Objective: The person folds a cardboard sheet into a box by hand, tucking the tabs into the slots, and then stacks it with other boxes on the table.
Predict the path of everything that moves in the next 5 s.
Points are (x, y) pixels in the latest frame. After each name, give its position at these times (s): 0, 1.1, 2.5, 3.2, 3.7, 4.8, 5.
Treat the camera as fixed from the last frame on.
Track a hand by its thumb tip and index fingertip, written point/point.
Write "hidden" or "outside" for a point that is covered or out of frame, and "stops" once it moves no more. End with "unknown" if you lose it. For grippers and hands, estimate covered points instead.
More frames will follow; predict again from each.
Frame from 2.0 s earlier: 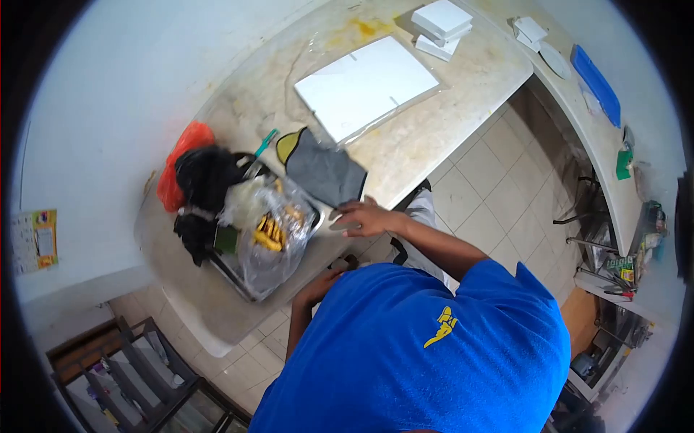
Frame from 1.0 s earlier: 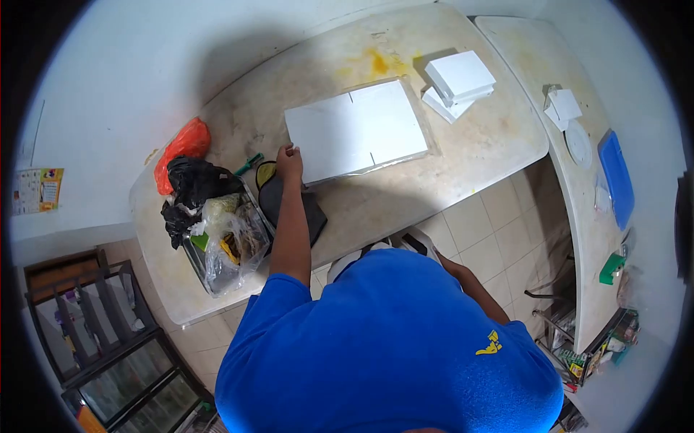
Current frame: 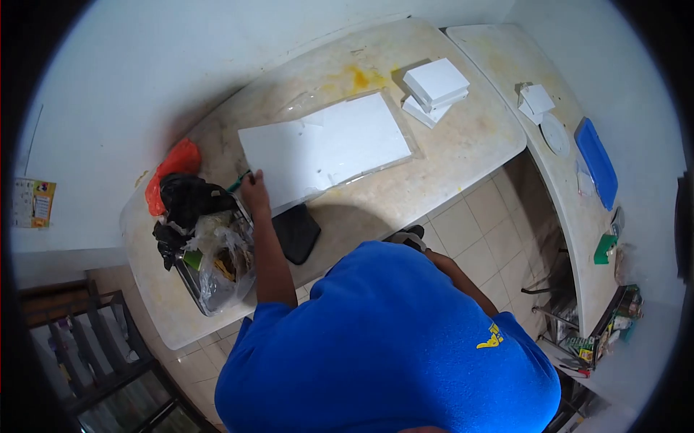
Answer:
white and grey cardboard box blank: (314, 152) (344, 151) (318, 104) (398, 137) (376, 157) (350, 140) (346, 140)
flat white cardboard sheet: hidden (334, 147) (338, 118) stops
left hand: (258, 171)/(256, 176) (293, 178)/(304, 174) (245, 181)/(242, 165) (295, 193)/(293, 193) (312, 213)/(309, 208) (362, 171)/(341, 151) (360, 171)/(342, 151)
right hand: (415, 250)/(416, 250) (395, 229)/(391, 219) (380, 134)/(361, 134) (430, 98)/(427, 99) (413, 131)/(398, 126) (375, 100)/(370, 105) (360, 108)/(354, 115)

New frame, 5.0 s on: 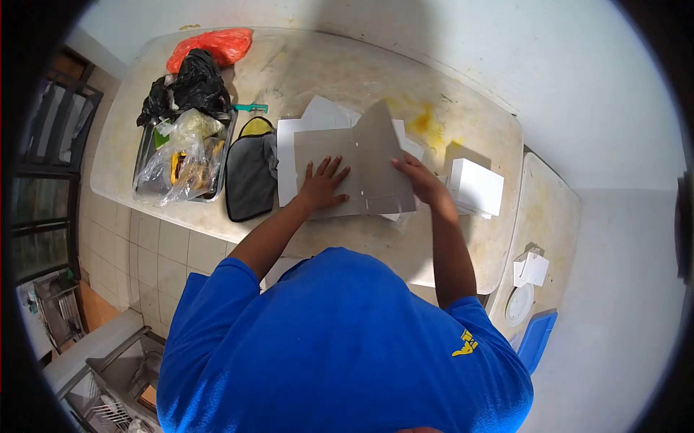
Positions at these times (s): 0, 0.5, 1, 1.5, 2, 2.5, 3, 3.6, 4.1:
white and grey cardboard box blank: (358, 168) (322, 173) (314, 169) (318, 174) (358, 176) (338, 178) (348, 179) (377, 179) (351, 177)
left hand: (346, 198)/(348, 168) (291, 185)/(290, 170) (323, 179)/(322, 155) (293, 180)/(277, 169) (332, 192)/(315, 166) (291, 171)/(296, 165) (297, 167)/(313, 160) (356, 178)/(346, 161) (319, 163)/(330, 165)
right hand: (394, 158)/(385, 156) (327, 197)/(330, 174) (329, 177)/(339, 153) (354, 168)/(358, 159) (410, 174)/(397, 159) (390, 201)/(385, 175) (372, 203)/(362, 184) (352, 199)/(361, 175) (344, 201)/(347, 177)

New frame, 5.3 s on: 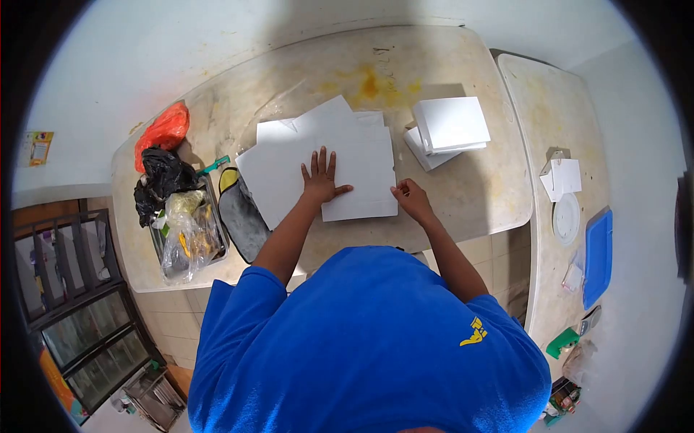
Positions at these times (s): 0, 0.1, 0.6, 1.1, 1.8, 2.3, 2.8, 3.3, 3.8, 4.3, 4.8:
white and grey cardboard box blank: (358, 173) (357, 174) (318, 175) (312, 178) (331, 204) (337, 196) (360, 207) (379, 244) (347, 266) (351, 257) (347, 229)
left hand: (352, 190)/(331, 153) (352, 190)/(331, 153) (290, 208)/(293, 204) (285, 211)/(290, 202) (290, 219)/(287, 200) (297, 232)/(304, 214) (322, 231)/(351, 215) (298, 250)/(297, 231) (302, 271)/(303, 265) (296, 264)/(300, 255) (297, 215)/(296, 209)
right hand: (394, 191)/(398, 189) (388, 190)/(391, 190) (337, 199)/(337, 174) (345, 201)/(345, 169) (367, 202)/(369, 152) (354, 250)/(332, 201) (349, 267)/(329, 211) (371, 258)/(362, 242) (375, 256)/(380, 254) (390, 240)/(393, 238) (384, 193)/(381, 184)

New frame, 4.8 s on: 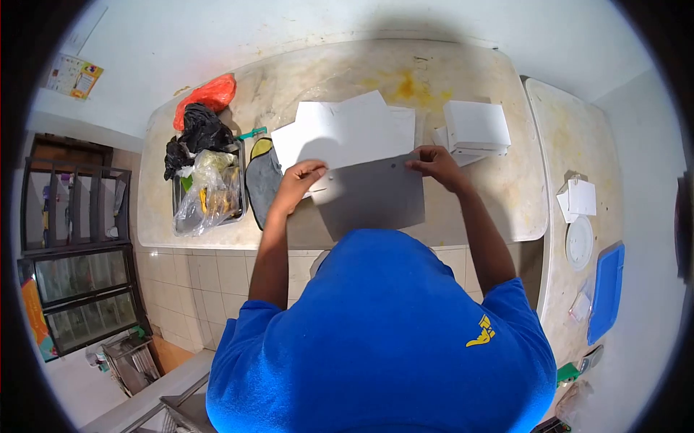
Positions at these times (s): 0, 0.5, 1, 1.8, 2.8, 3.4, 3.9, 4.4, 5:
white and grey cardboard box blank: (369, 195) (375, 202) (373, 202) (366, 176) (361, 168) (365, 148) (366, 146) (367, 151) (367, 152)
left hand: (324, 173)/(324, 170) (343, 209)/(333, 201) (337, 196)/(338, 187) (309, 196)/(327, 184) (335, 198)/(331, 195) (340, 173)/(345, 170) (366, 174)/(362, 152) (338, 189)/(338, 177) (341, 159)/(325, 144)
right hand: (408, 164)/(406, 159) (407, 203)/(415, 189) (418, 195)/(424, 190) (406, 201)/(408, 197) (384, 197)/(379, 188) (386, 171)/(380, 170) (372, 174)/(379, 151) (394, 185)/(393, 177) (392, 156)/(413, 136)

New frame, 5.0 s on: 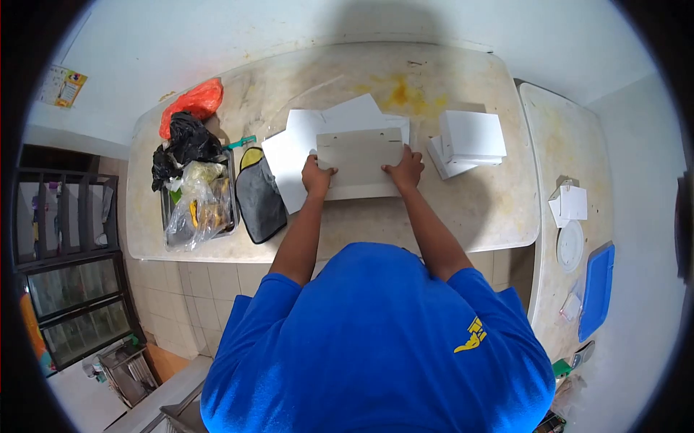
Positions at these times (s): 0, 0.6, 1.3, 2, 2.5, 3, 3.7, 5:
left hand: (334, 171)/(317, 155) (364, 179)/(345, 156) (351, 179)/(341, 152) (331, 156)/(315, 145) (336, 150)/(334, 137) (341, 156)/(342, 139) (304, 190)/(294, 192) (347, 196)/(340, 180)
right hand: (386, 167)/(407, 147) (364, 172)/(384, 153) (373, 174)/(382, 152) (391, 153)/(407, 134) (390, 145)/(393, 128) (384, 147)/(383, 132) (411, 181)/(418, 177) (378, 196)/(379, 174)

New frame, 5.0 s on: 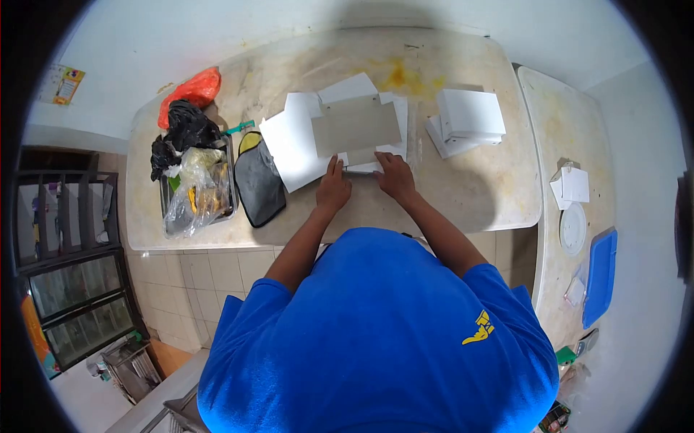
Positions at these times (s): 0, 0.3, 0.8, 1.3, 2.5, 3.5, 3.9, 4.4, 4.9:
white and grey cardboard box blank: (357, 130) (350, 130) (347, 133) (351, 146) (346, 144) (348, 141) (373, 133) (378, 143) (379, 141)
left hand: (346, 175)/(339, 158) (333, 161)/(319, 161) (325, 162)/(323, 170) (327, 170)/(325, 170) (333, 171)/(333, 157) (347, 176)/(351, 153) (353, 171)/(352, 168) (347, 170)/(341, 166) (352, 172)/(346, 167)
right hand: (378, 174)/(378, 153) (379, 163)/(377, 142) (383, 150)/(373, 152) (376, 169)/(370, 168) (380, 152)/(388, 147) (383, 158)/(381, 158) (361, 173)/(361, 169) (365, 186)/(366, 181) (362, 184)/(361, 181)

